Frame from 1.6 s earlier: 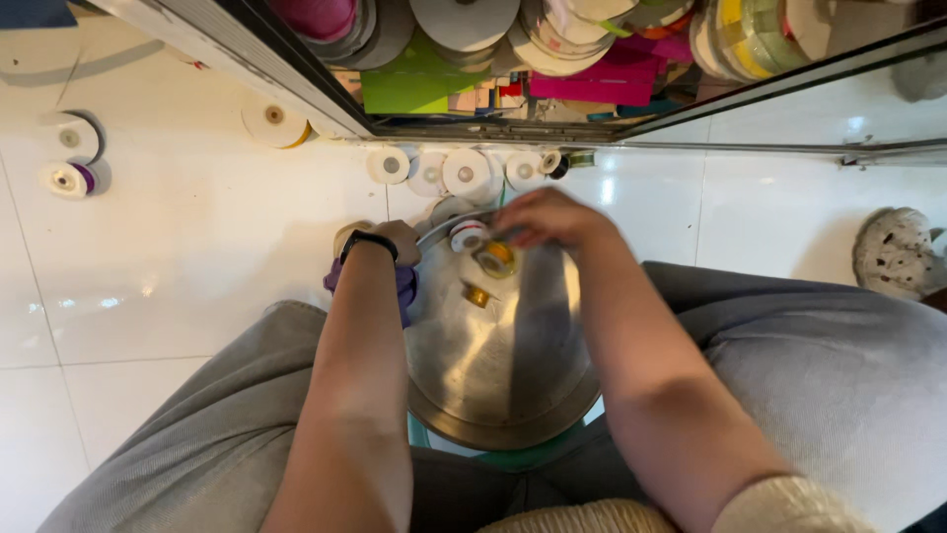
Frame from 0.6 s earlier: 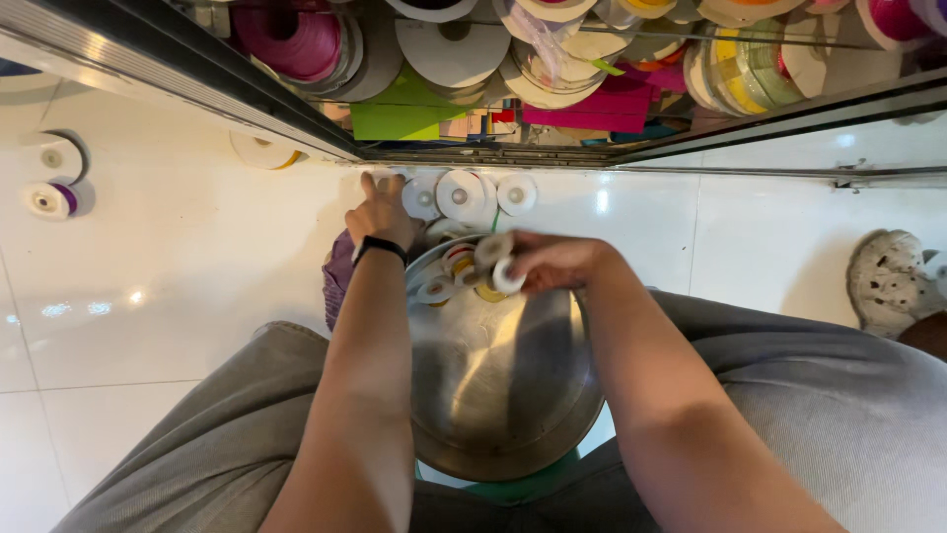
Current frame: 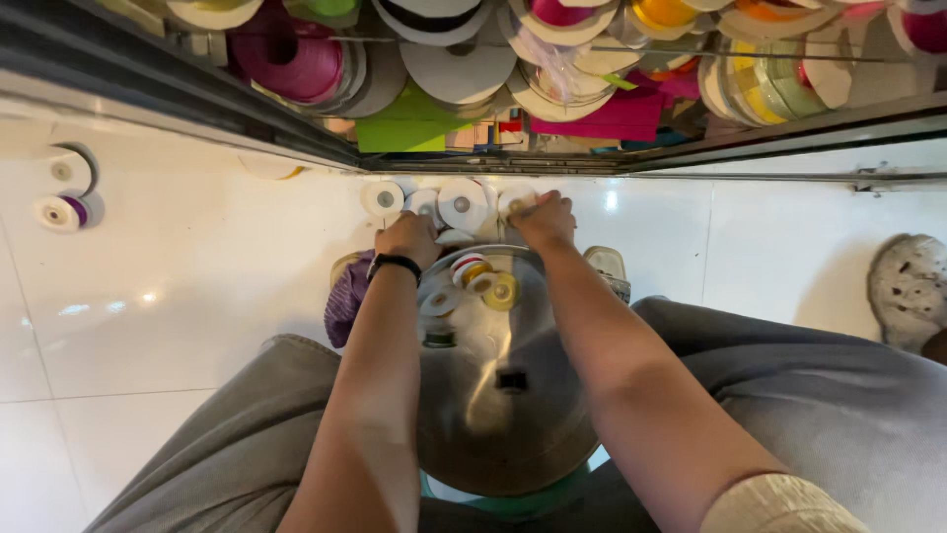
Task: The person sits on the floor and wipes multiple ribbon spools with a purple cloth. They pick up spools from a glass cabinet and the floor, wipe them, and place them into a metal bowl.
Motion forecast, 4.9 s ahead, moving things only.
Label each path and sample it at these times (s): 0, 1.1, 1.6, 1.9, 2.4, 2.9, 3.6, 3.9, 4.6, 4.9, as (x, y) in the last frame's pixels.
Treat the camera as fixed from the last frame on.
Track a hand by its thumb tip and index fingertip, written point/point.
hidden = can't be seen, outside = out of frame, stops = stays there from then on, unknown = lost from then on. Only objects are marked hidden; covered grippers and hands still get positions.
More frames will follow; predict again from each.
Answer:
round metal bowl: (500, 373) (500, 373) (500, 373) (500, 373) (498, 349) (508, 349) (488, 308) (482, 300) (475, 296) (466, 280)
purple cloth: (348, 299) (326, 282) (336, 277) (339, 279) (325, 288) (356, 263) (362, 247) (345, 254) (363, 272) (368, 279)
thin white spool: (425, 206) (425, 206) (425, 206) (425, 206) (425, 206) (437, 202) (359, 221) (350, 218) (405, 263) (425, 274)
large white spool with green ribbon: (462, 204) (432, 206) (434, 219) (491, 271) (540, 249) stops
cream-sided ribbon spool: (516, 204) (465, 202) (459, 211) (511, 291) (476, 339) stops
white spool with dark ribbon: (383, 198) (362, 195) (384, 192) (398, 209) (382, 223) (504, 244) stops
left hand: (449, 250)/(441, 243) (417, 244)/(381, 183) (393, 230)/(404, 198) (406, 232)/(426, 190) (396, 237)/(393, 211) (431, 217)/(453, 200) (336, 225)/(346, 223) (318, 212)/(316, 211) (380, 249)/(398, 221) (392, 257)/(411, 226)
right hand: (499, 218)/(541, 204) (444, 216)/(481, 183) (438, 232)/(457, 205) (488, 265)/(504, 231) (548, 243)/(533, 242) (552, 250)/(543, 243) (566, 221)/(556, 212) stops

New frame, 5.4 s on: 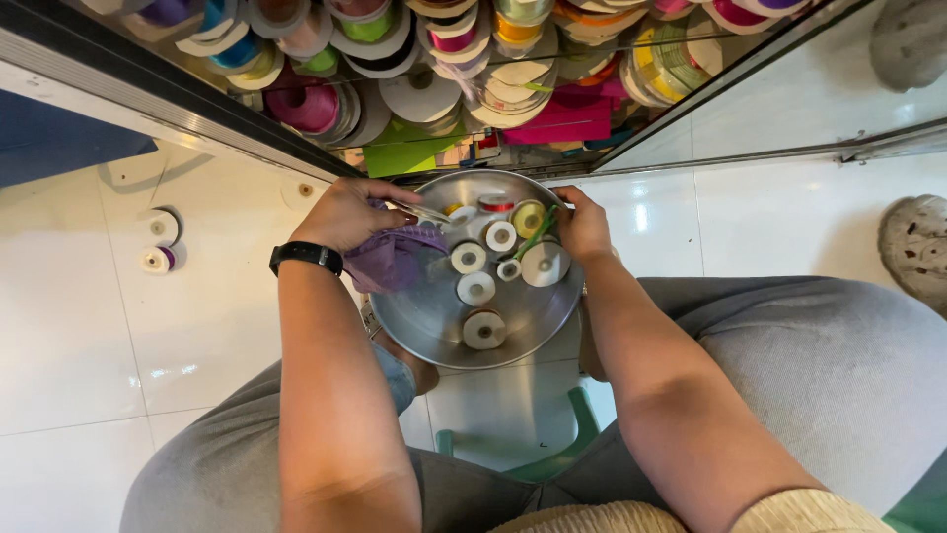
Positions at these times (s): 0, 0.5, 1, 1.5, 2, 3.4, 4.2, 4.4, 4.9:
purple cloth: (394, 256) (435, 239) (545, 359) (530, 328) (586, 232) (525, 221) (470, 406) (391, 337) (380, 306)
thin white spool: (420, 210) (451, 159) (648, 190) (599, 179) (564, 172) (572, 203) (473, 146) (452, 132) (425, 92)
left hand: (410, 232)/(422, 207) (481, 184)/(486, 148) (616, 231)/(620, 181) (561, 196)/(580, 159) (576, 239)/(601, 193) (548, 257)/(583, 218) (499, 332)/(503, 316) (496, 327)/(499, 312) (377, 304)/(376, 277)
right hand: (557, 211)/(548, 197) (476, 169)/(441, 110) (651, 143)/(612, 37) (613, 149)/(603, 39) (601, 141)/(544, 134) (612, 169)/(548, 143) (487, 136)/(496, 132) (439, 106)/(456, 90) (467, 185)/(471, 152)

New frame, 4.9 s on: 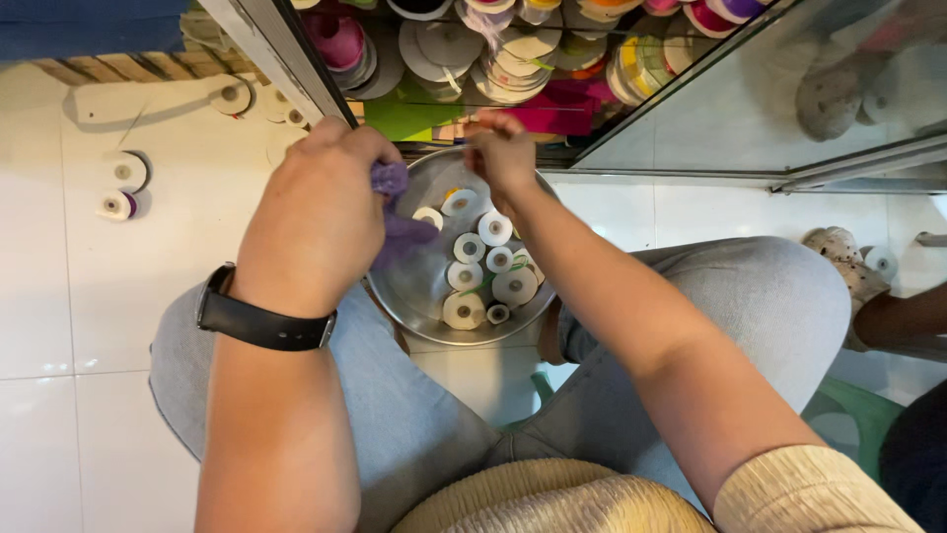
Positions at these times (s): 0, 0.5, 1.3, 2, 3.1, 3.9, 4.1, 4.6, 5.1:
purple cloth: (397, 212) (416, 213) (498, 120) (565, 134) (522, 223) (446, 187) (431, 258) (423, 249) (416, 239)
gold ribbon spool: (459, 203) (464, 212) (625, 126) (614, 121) (616, 117) (573, 128) (558, 92) (467, 55) (459, 34)
left hand: (394, 210)/(397, 184) (404, 207)/(419, 169) (493, 107)/(470, 64) (586, 189)/(606, 177) (521, 153)/(530, 133) (452, 140)/(455, 118) (450, 188)/(454, 174) (487, 257)/(487, 257) (397, 205)/(411, 177)
right hand: (470, 143)/(477, 113) (462, 223)/(458, 213) (598, 86)/(559, 93) (587, 117)/(573, 108) (610, 121)/(612, 91) (554, 117)/(584, 113) (541, 110)/(580, 82) (455, 66)/(490, 44) (463, 121)/(476, 129)

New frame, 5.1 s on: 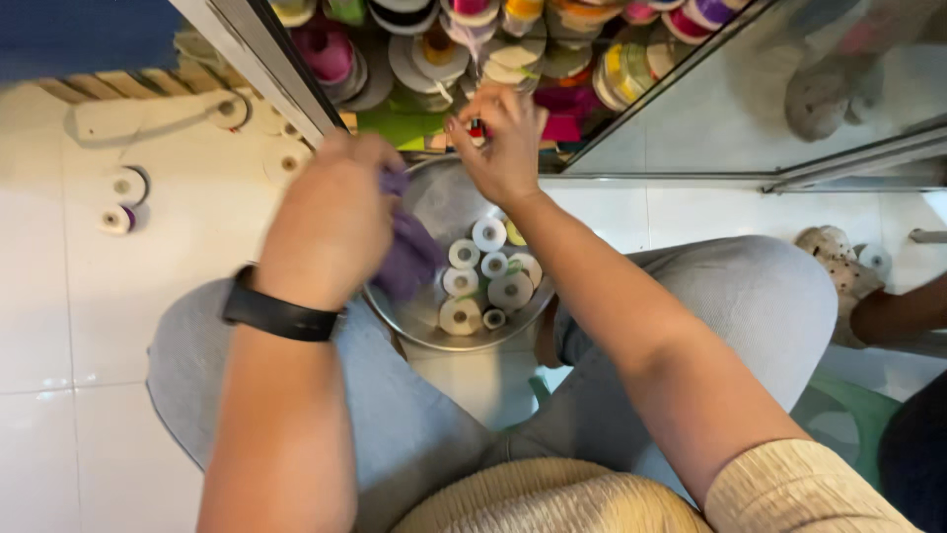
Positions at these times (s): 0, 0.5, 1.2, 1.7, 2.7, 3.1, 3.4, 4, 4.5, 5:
purple cloth: (404, 244) (356, 183) (380, 148) (499, 120) (537, 148) (527, 158) (498, 204) (482, 167) (511, 131) (532, 133)
red ribbon spool: (488, 234) (495, 229) (528, 142) (520, 150) (531, 136) (525, 129) (546, 107) (577, 93) (557, 130) (551, 128)
left hand: (385, 211)/(399, 183) (318, 186)/(344, 141) (280, 87)/(236, 65) (513, 110)/(515, 92) (534, 161)/(549, 146) (536, 170)/(549, 151) (476, 108)/(479, 99) (494, 114)/(470, 97) (537, 145)/(519, 104) (540, 161)/(576, 147)
right hand: (450, 127)/(463, 135) (500, 270)/(479, 227) (478, 178)/(497, 120) (497, 175)/(490, 123) (553, 116)/(509, 78) (549, 121)/(514, 77) (574, 110)/(538, 57) (605, 67)/(555, 80) (569, 107)/(518, 68) (582, 107)/(529, 71)

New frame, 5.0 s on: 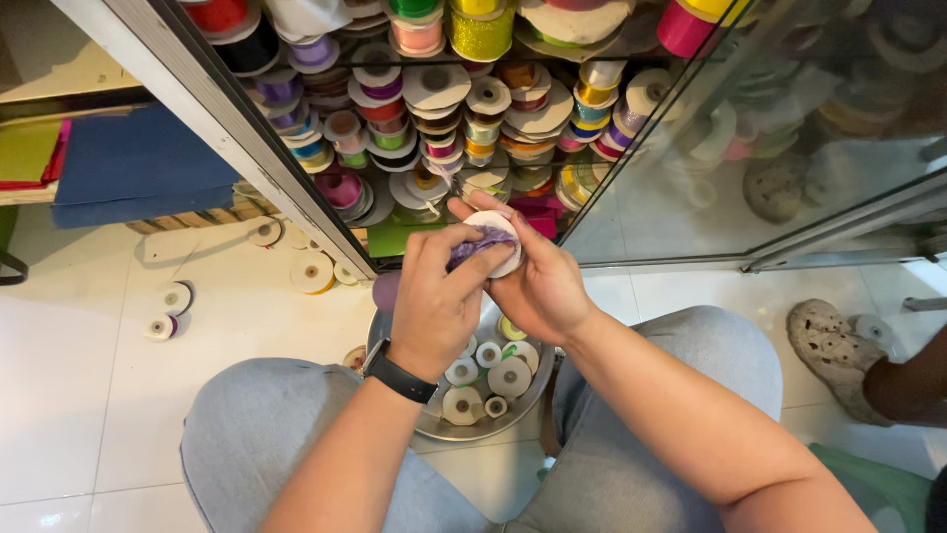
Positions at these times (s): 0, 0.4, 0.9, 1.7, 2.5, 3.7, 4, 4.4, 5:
purple cloth: (476, 247) (453, 287) (462, 278) (456, 333) (433, 274) (432, 304) (428, 268) (392, 286) (400, 247)
red ribbon spool: (491, 243) (484, 257) (486, 255) (503, 231) (488, 247) (462, 151) (448, 95) (440, 93) (433, 82)
left hand: (485, 267)/(510, 256) (458, 250)/(475, 243) (465, 252)/(482, 245) (472, 279)/(490, 263) (487, 285)/(503, 262) (445, 268)/(438, 207) (438, 267)/(436, 215) (399, 255)/(396, 215) (389, 218)/(373, 188)
right hand: (519, 226)/(479, 203) (506, 234)/(468, 214) (505, 233)/(467, 214) (530, 211)/(493, 193) (508, 234)/(479, 212) (449, 196)/(482, 173) (440, 129)/(467, 113) (427, 119)/(456, 105) (443, 258)/(456, 205)

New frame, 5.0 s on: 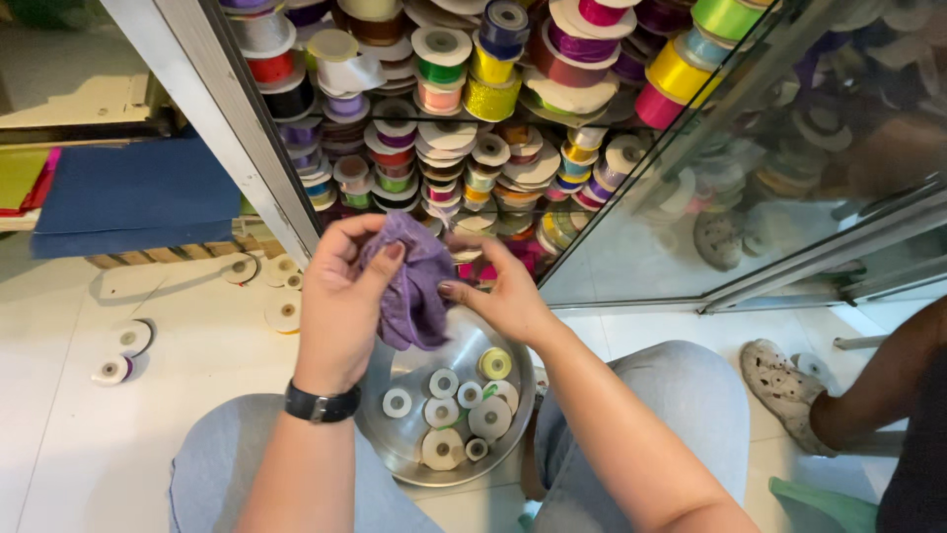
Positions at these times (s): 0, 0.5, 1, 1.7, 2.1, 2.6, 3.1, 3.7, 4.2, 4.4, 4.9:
purple cloth: (410, 281) (442, 272) (356, 276) (326, 266) (463, 293) (468, 289) (466, 361) (471, 355) (470, 347) (433, 325) (347, 279)
yellow-green ribbon spool: (494, 363) (494, 363) (471, 350) (446, 312) (495, 292) (507, 284) (513, 256) (503, 248) (505, 242) (501, 249) (485, 253)
left hand: (401, 254)/(387, 226) (449, 310)/(424, 269) (325, 256)/(306, 254) (313, 260)/(269, 243) (463, 307)/(458, 280) (448, 318)/(466, 290) (461, 360)/(473, 360) (470, 382)/(476, 360) (464, 370)/(471, 353) (416, 339)/(428, 320) (338, 302)/(337, 265)
right hand: (441, 294)/(454, 244) (477, 253)/(483, 237) (463, 370)/(455, 357) (456, 295)/(436, 298) (489, 252)/(474, 274) (506, 253)/(489, 271) (513, 228)/(513, 249) (502, 264)/(510, 242) (504, 260)/(513, 229) (501, 267)/(500, 243) (441, 408)/(427, 377)

